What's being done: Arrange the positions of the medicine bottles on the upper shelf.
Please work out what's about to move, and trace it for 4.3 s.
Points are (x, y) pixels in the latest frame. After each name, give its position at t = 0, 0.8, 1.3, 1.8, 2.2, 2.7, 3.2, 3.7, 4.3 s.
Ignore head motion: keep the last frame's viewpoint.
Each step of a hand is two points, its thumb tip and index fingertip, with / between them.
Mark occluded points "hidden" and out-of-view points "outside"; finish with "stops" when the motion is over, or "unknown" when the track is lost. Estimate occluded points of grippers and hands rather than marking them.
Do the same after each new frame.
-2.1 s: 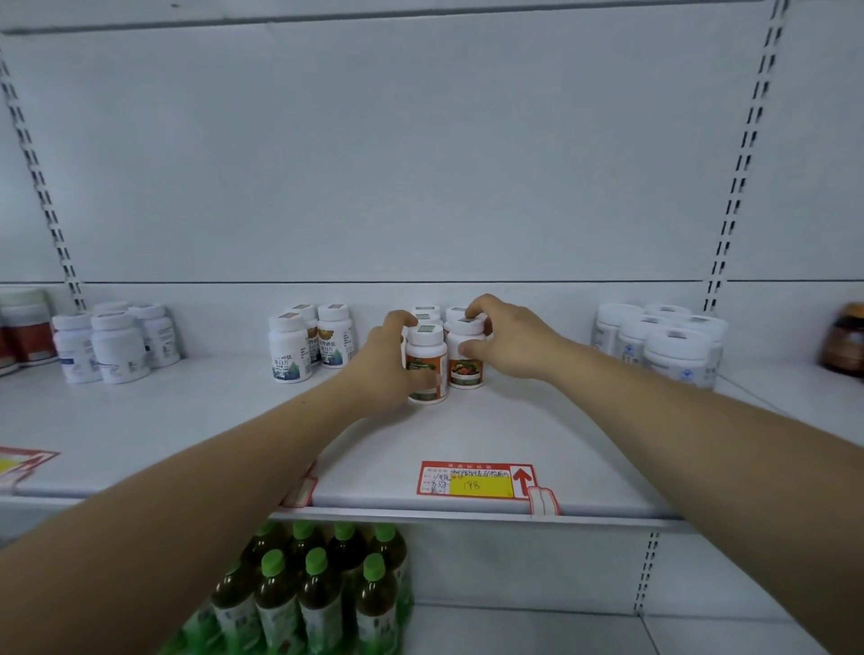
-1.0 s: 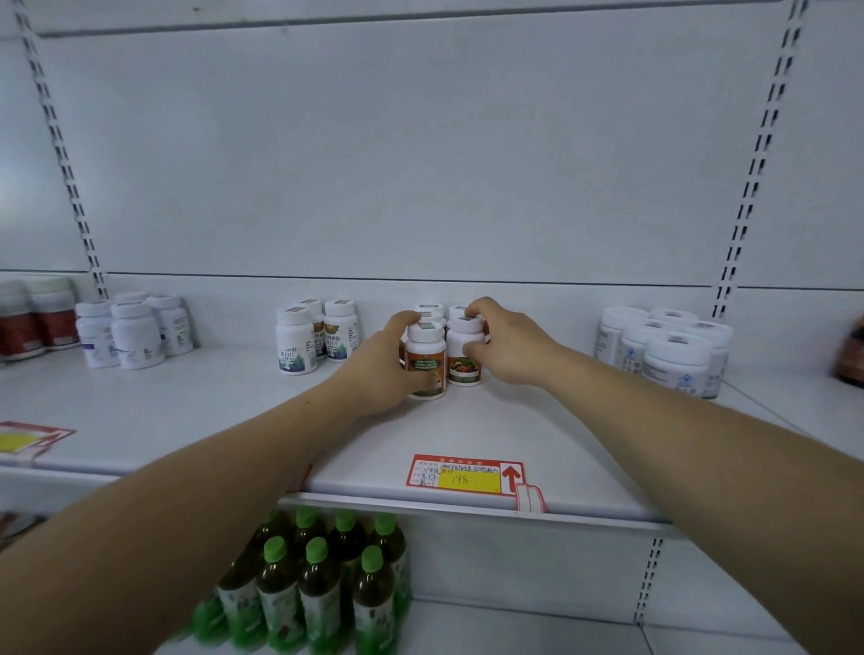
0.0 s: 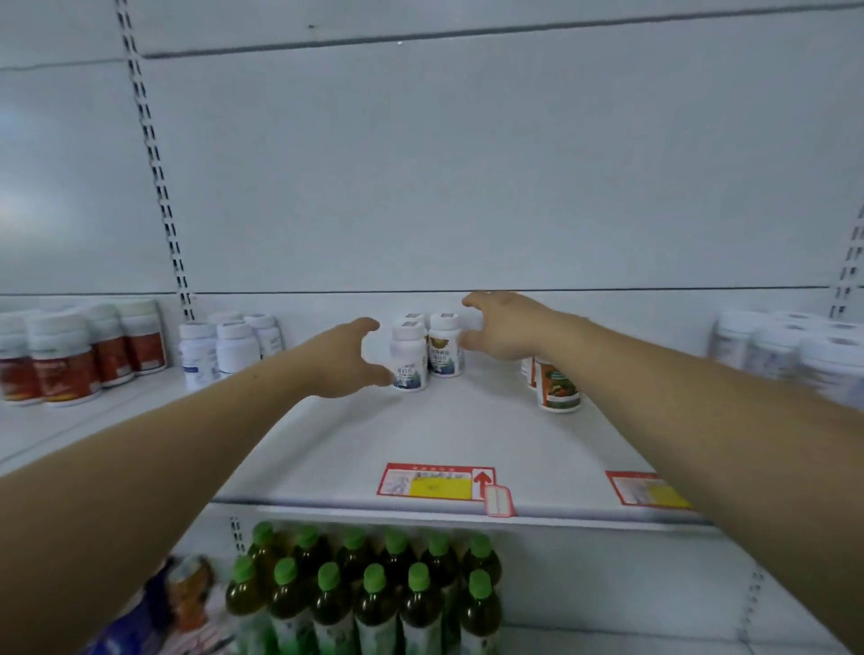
left hand: (395, 373)/(378, 318) (418, 373)/(411, 319) (405, 367)/(397, 316) (407, 372)/(409, 311) (405, 380)/(404, 315) (412, 376)/(406, 315) (419, 375)/(410, 314) (421, 372)/(399, 309) (250, 372)/(249, 332)
right hand: (455, 334)/(462, 293) (440, 341)/(447, 308) (449, 334)/(448, 313) (443, 336)/(448, 313) (443, 336)/(448, 312) (444, 334)/(448, 312) (449, 332)/(456, 315) (452, 328)/(456, 307) (305, 314)/(327, 286)

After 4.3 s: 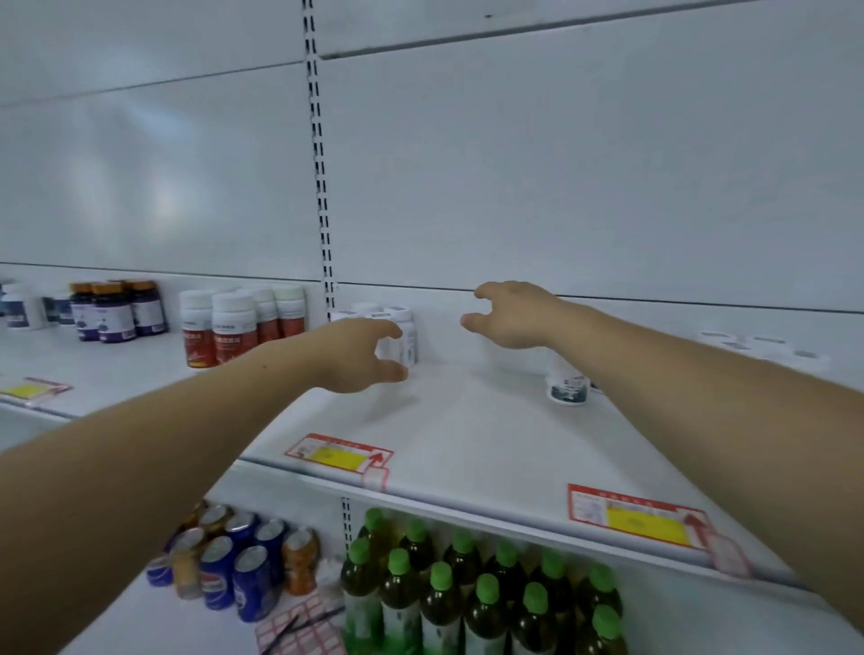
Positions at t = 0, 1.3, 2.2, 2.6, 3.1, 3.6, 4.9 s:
white bottle with blue stripe: hidden (388, 348) (392, 328) stops
white bottle with blue stripe: (391, 340) (407, 349) (427, 335) stops
large white bottle with red label: (198, 328) (198, 328) (198, 328) (198, 328) (214, 332) (221, 334) (226, 334)
left hand: (409, 367)/(403, 326) (388, 366)/(396, 306) (334, 331)/(337, 294) (197, 316)/(199, 270) (208, 328)/(229, 279) (215, 333)/(235, 277) (218, 319)/(238, 282)
right hand: (459, 312)/(475, 285) (415, 344)/(421, 316) (356, 295)/(377, 263) (261, 292)/(287, 273) (231, 285)/(241, 305) (229, 285)/(257, 288) (226, 305)/(254, 290)

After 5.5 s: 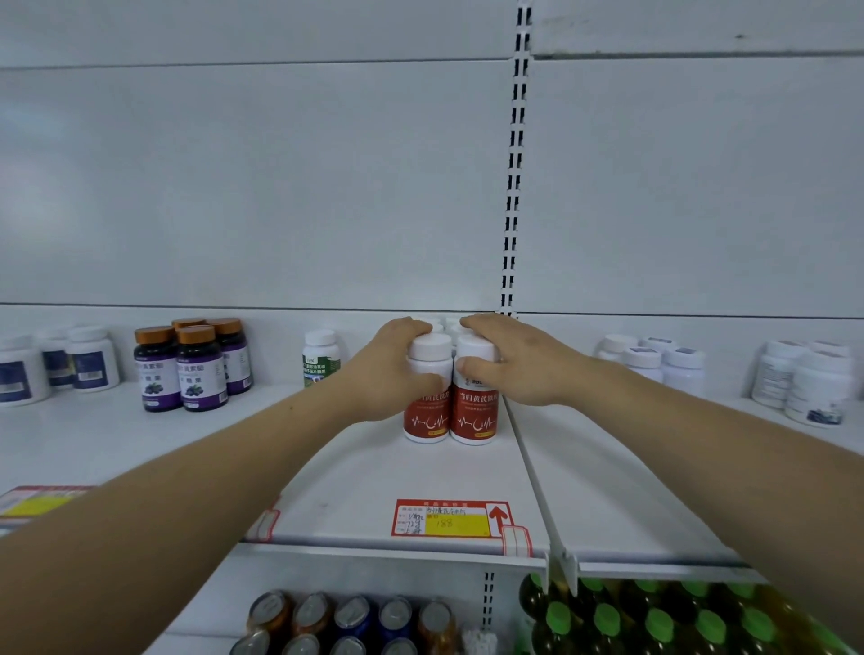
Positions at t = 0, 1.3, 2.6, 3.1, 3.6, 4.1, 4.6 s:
left hand: (443, 375)/(432, 320) (420, 318)/(437, 324) (448, 378)/(428, 322) (442, 384)/(426, 328) (441, 381)/(417, 311) (415, 303)/(415, 308) (428, 314)/(435, 325)
right hand: (456, 360)/(460, 317) (467, 318)/(463, 337) (464, 344)/(467, 317) (458, 354)/(462, 325) (459, 355)/(466, 314) (469, 298)/(463, 300) (477, 317)/(477, 337)

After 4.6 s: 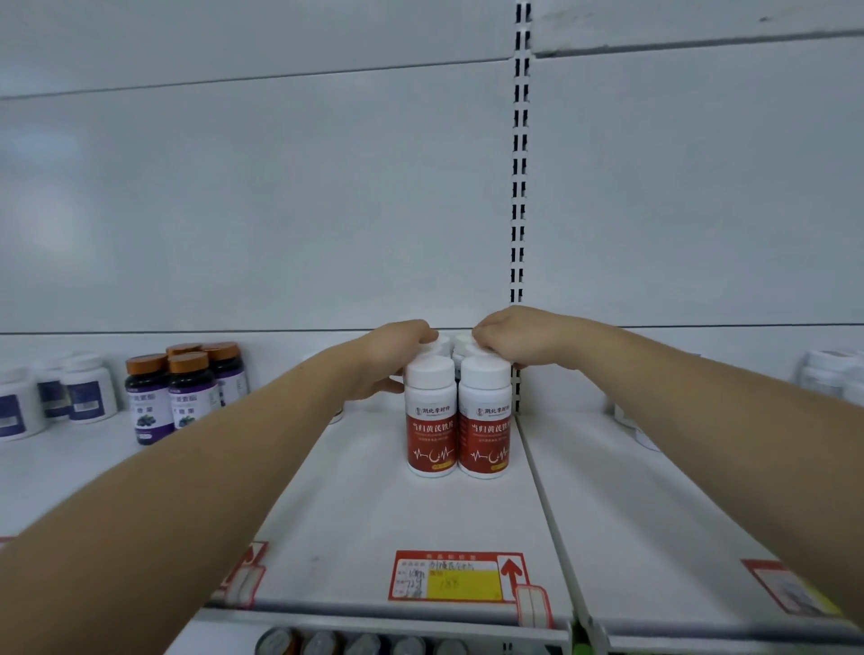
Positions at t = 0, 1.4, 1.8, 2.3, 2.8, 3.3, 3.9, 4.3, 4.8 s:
left hand: (430, 334)/(439, 344) (421, 343)/(428, 353) (420, 339)/(429, 360) (425, 349)/(429, 334) (455, 411)/(436, 346) (450, 420)/(439, 345) (460, 420)/(444, 343) (460, 401)/(447, 339) (458, 400)/(443, 338)
right hand: (484, 336)/(485, 357) (497, 316)/(494, 325) (489, 317)/(483, 336) (481, 339)/(467, 358) (480, 335)/(475, 356) (471, 387)/(476, 336) (468, 391)/(472, 341) (472, 386)/(474, 342) (475, 388)/(475, 340)

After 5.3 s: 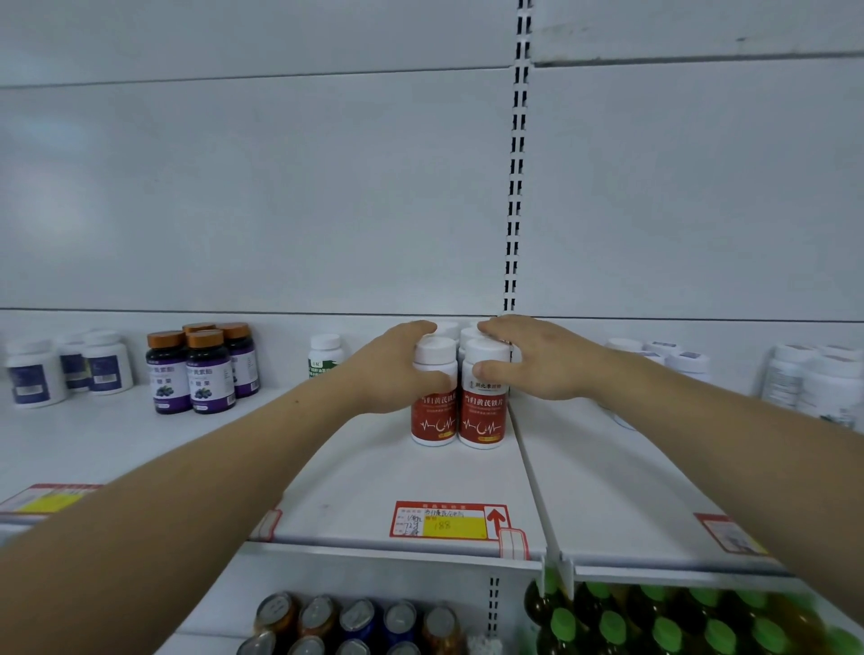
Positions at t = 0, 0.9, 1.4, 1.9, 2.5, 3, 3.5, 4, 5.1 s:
left hand: (453, 373)/(433, 318) (460, 378)/(453, 326) (458, 377)/(447, 321) (465, 376)/(456, 326) (462, 376)/(447, 321) (460, 378)/(447, 318) (450, 374)/(441, 321) (455, 371)/(436, 316) (197, 417)/(218, 368)
right hand: (471, 364)/(476, 322) (480, 372)/(491, 342) (477, 373)/(487, 330) (476, 376)/(485, 328) (476, 377)/(484, 318) (477, 378)/(478, 326) (467, 378)/(465, 339) (466, 355)/(475, 313) (321, 377)/(318, 340)

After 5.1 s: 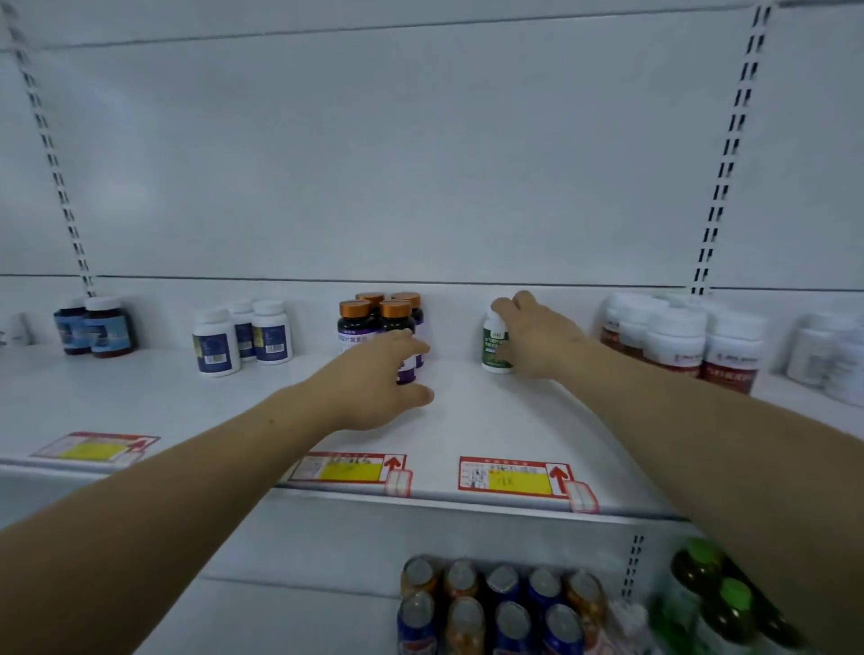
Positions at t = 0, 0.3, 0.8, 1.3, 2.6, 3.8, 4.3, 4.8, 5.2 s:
purple bottle with copper cap: (356, 328) (356, 328) (359, 340) (354, 339) (279, 314) (279, 314) (279, 314) (279, 314) hidden
purple bottle with copper cap: (397, 331) (397, 331) (395, 342) (390, 341) (324, 320) (324, 320) (324, 320) (324, 320) hidden
white bottle with navy and gold label: (271, 332) (271, 332) (271, 332) (271, 332) (265, 331) (266, 328) (255, 327) (245, 335) (245, 335)
left hand: (436, 387)/(432, 339) (409, 382)/(405, 337) (368, 350)/(359, 291) (370, 350)/(367, 292) (218, 354)/(223, 324) (231, 360)/(232, 315) (225, 362)/(223, 313) (78, 381)/(94, 341) (14, 357)/(26, 319)
right hand: (508, 349)/(497, 311) (469, 335)/(475, 291) (386, 334)/(391, 293) (380, 339)/(385, 312) (269, 325)/(271, 300) (270, 325)/(276, 297) (261, 307)/(269, 277) (118, 300)/(143, 266) (69, 325)/(96, 281)

